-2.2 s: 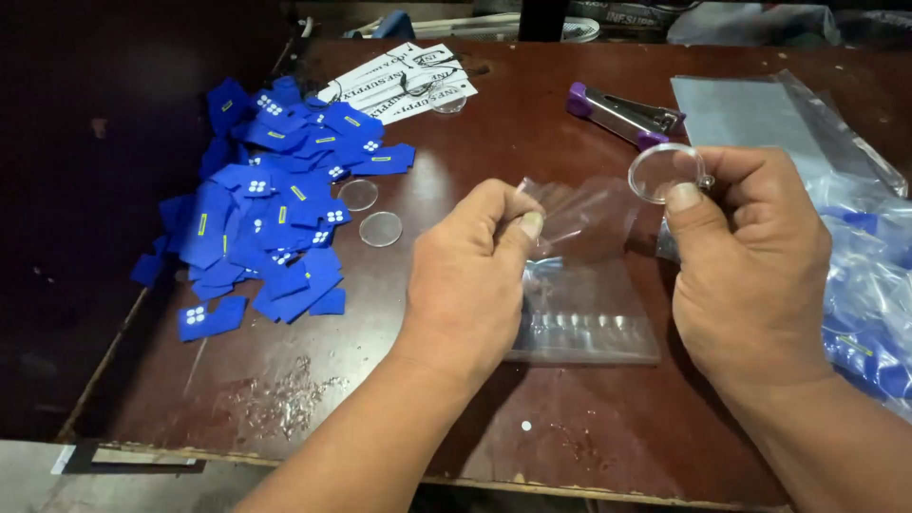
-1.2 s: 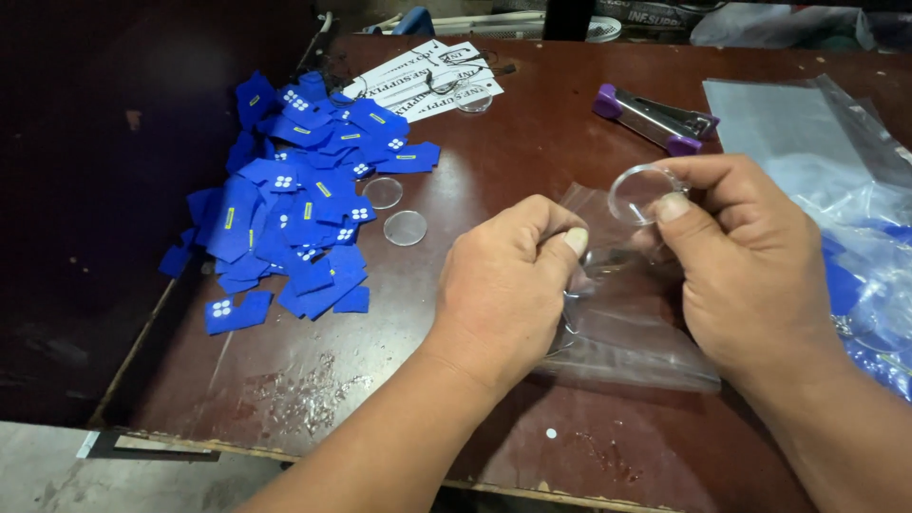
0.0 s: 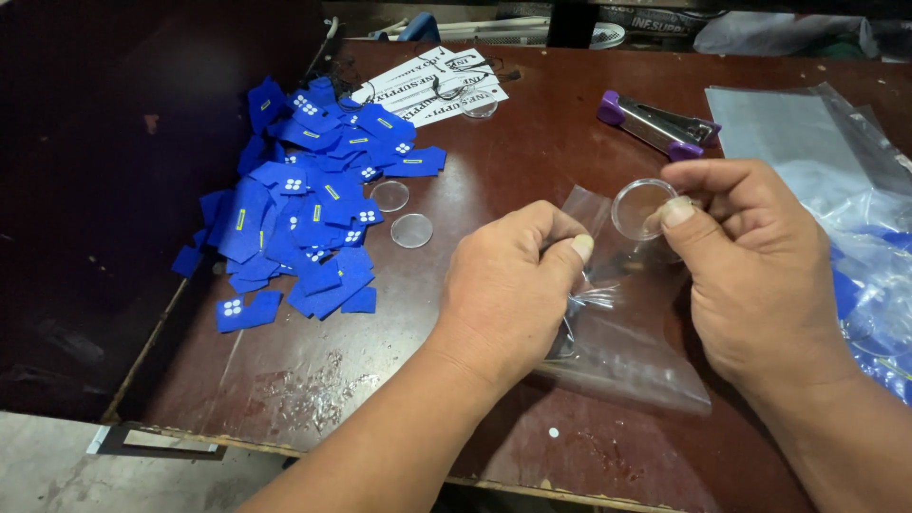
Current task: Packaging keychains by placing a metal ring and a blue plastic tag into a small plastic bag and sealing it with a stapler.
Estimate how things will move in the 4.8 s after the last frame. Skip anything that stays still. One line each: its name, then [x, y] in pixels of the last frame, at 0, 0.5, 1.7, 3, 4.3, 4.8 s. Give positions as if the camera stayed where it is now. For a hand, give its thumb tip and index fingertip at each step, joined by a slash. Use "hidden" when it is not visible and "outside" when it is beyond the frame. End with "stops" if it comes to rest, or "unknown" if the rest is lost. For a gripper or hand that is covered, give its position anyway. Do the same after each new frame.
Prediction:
clear plastic bag: [624, 306] [618, 309] [606, 300] [597, 334] [592, 341] [591, 354]
clear round keychain with metal ring: [651, 209] [640, 210] [604, 232] [593, 248] [592, 259] [607, 251]
left hand: [575, 247]/[586, 265] [580, 249]/[587, 254] [567, 226]/[572, 228] [575, 239]/[579, 234] [586, 249]/[601, 225] [591, 256]/[612, 239]
right hand: [670, 201]/[668, 177] [661, 203]/[655, 183] [608, 202]/[591, 206] [648, 229]/[639, 204] [700, 184]/[606, 188] [635, 198]/[623, 161]

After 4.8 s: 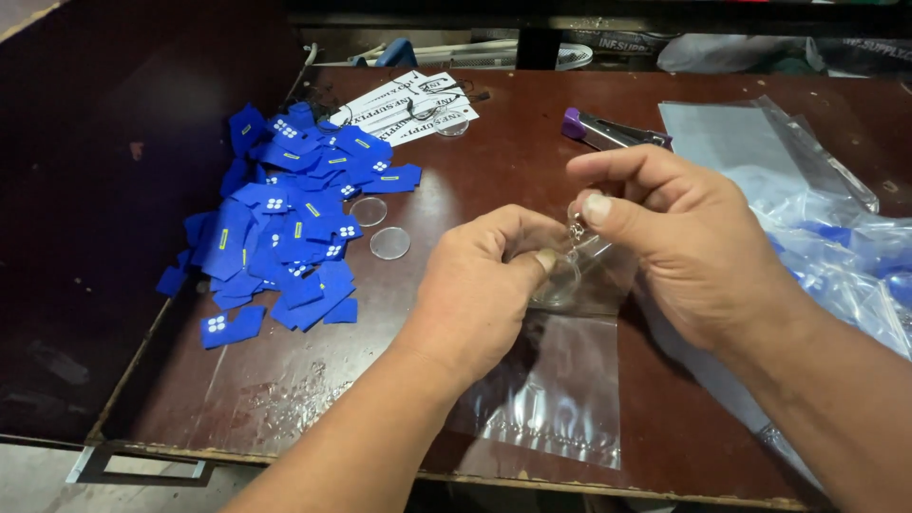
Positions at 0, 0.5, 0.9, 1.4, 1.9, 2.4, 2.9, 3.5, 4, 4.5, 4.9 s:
clear plastic bag: [556, 349] [553, 336] [551, 332] [558, 314] [567, 271] [573, 189] [591, 194] [597, 229] [588, 271] stops
clear round keychain with metal ring: [564, 254] [553, 259] [557, 250] [560, 231] [555, 287] [577, 279] [576, 285] [596, 315] [581, 340] stops
clear plastic disc: [390, 242] [390, 242] [390, 242] [390, 242] [390, 242] [390, 242] [390, 242] [390, 242] [410, 229] [433, 214] [453, 201]
left hand: [551, 258]/[569, 242] [537, 250]/[551, 230] [534, 246]/[546, 225] [532, 237]/[541, 214] [534, 201]/[540, 188] [551, 194]/[556, 182] [566, 209]/[571, 210] [561, 181]/[555, 188] [514, 192]/[499, 158] [408, 250]/[374, 253] [470, 194]/[460, 209]
right hand: [585, 203]/[574, 171] [588, 193]/[554, 224] [572, 201]/[549, 254] [585, 158]/[586, 135] [601, 142]/[587, 113] [634, 113]/[632, 116] [659, 118]/[652, 119] [647, 170]/[644, 182] [636, 245]/[626, 239] [635, 242]/[622, 250] [639, 239]/[629, 248]

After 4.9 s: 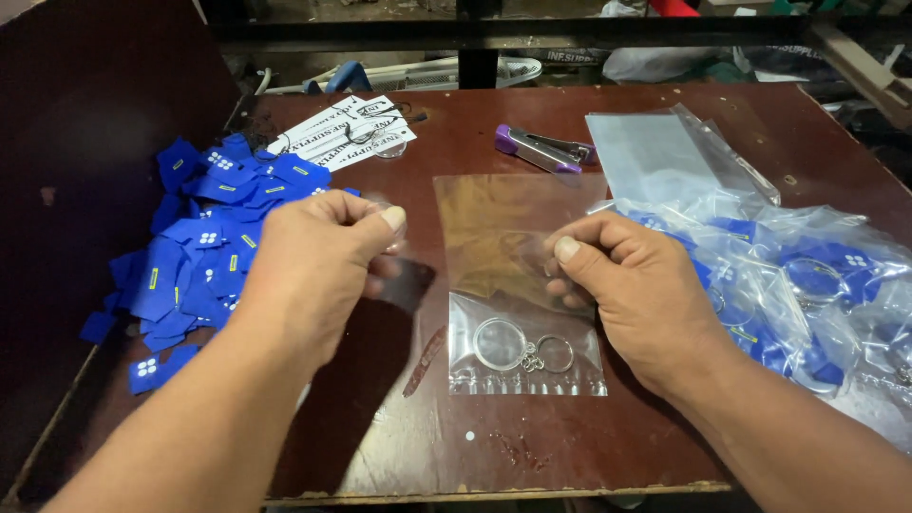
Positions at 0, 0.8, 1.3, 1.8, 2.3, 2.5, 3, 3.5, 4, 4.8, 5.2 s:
clear plastic bag: [520, 282] [514, 301] [522, 294] [519, 282] [510, 284] stops
clear round keychain with metal ring: [519, 348] [517, 350] [516, 352] [517, 349] [503, 343] stops
clear plastic disc: [379, 222] [489, 225] [560, 169] [552, 190] [568, 191] [571, 188] [551, 144] [537, 180] [526, 188] [511, 191] [510, 184]
left hand: [397, 214]/[387, 230] [504, 219]/[506, 226] [476, 228]/[487, 198] [476, 206]/[472, 213] [472, 217]/[477, 226] [477, 221]/[474, 239] [484, 239]/[481, 253] [478, 226]/[475, 242] [479, 231]/[477, 253] stops
right hand: [561, 246]/[552, 256] [506, 227]/[498, 191] [576, 174]/[569, 162] [562, 187]/[555, 187] [573, 188]/[571, 192] [577, 183]/[573, 183] [553, 143]/[556, 141] [546, 175]/[544, 186] [532, 180]/[532, 194] [524, 179]/[509, 202] [517, 173]/[507, 181]

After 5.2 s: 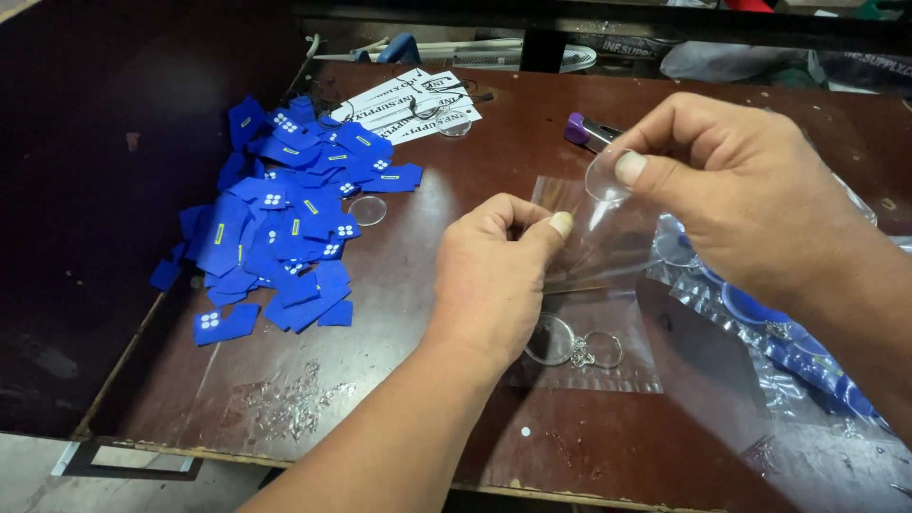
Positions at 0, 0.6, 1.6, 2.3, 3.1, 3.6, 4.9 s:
clear plastic disc: [610, 177] [607, 193] [599, 192] [608, 184] [602, 206] [604, 209] [612, 236]
left hand: [563, 221]/[559, 241] [564, 217]/[554, 239] [563, 225]/[564, 227] [557, 228]/[560, 245] [559, 231]/[561, 245] [561, 215]/[555, 243] [577, 237]/[564, 247]
right hand: [616, 166]/[603, 172] [612, 183]/[613, 208] [611, 180]/[599, 198] [611, 173]/[596, 189] [610, 195]/[606, 220] [609, 197]/[602, 199] [622, 224]/[619, 229]

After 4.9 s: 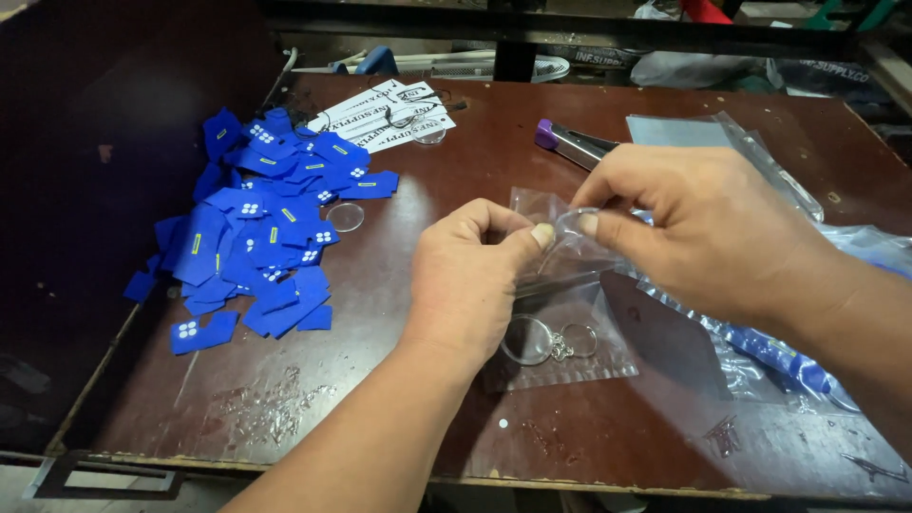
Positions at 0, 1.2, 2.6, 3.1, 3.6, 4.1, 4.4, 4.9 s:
clear plastic disc: [577, 231] [585, 215] [604, 157] [592, 191] [588, 184] [619, 140] [603, 148] [569, 172]
left hand: [546, 233]/[534, 243] [537, 236]/[539, 244] [533, 233]/[535, 238] [528, 218]/[530, 229] [527, 222]/[531, 234] [536, 236]/[531, 234] [539, 237]/[527, 236] [547, 249]/[534, 241]
right hand: [585, 219]/[584, 224] [597, 206]/[592, 223] [615, 149]/[608, 156] [601, 181]/[601, 201] [598, 170]/[595, 191] [629, 131]/[619, 134] [619, 142]/[612, 145] [587, 169]/[583, 172]

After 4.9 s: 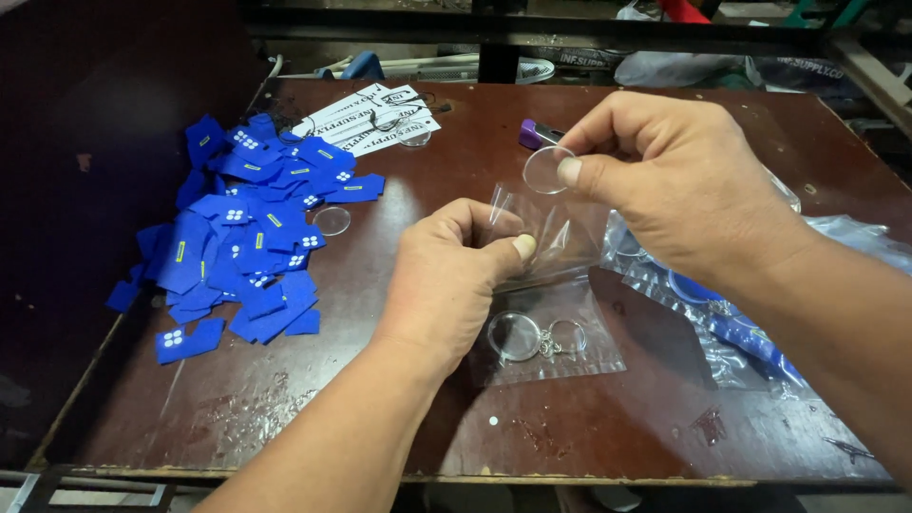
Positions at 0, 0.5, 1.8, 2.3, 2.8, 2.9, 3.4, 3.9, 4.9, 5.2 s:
clear plastic bag: [549, 285] [550, 287] [530, 207] [545, 236] [544, 248] [544, 248] [551, 249] [551, 247] [548, 254] [556, 260]
clear round keychain with metal ring: [534, 338] [534, 336] [525, 294] [540, 305] [538, 313] stops
clear plastic disc: [549, 170] [533, 221] [508, 295] [521, 301] [521, 308] stops
blue tag with yellow label: hidden hidden hidden hidden hidden hidden hidden [247, 219] [532, 213] [531, 224]
blue tag with yellow label and white dots: [272, 241] [272, 241] [272, 241] hidden hidden hidden [288, 223] [313, 215] [323, 219] [323, 219]
left hand: [530, 246]/[517, 239] [527, 242]/[527, 238] [501, 189]/[501, 202] [365, 245]/[365, 217] [295, 218]/[275, 213] [288, 222]/[273, 227] [263, 214]/[250, 193] [224, 221]/[238, 191] [512, 196]/[506, 200] [507, 211]/[508, 211]
right hand: [566, 167]/[562, 169] [549, 208]/[526, 216] [609, 138]/[589, 104] [584, 221]/[578, 218] [576, 230]/[565, 230] [574, 231]/[566, 231] [573, 229]/[560, 231] [574, 232]/[564, 229] [564, 240]/[552, 237] [612, 207]/[628, 174]

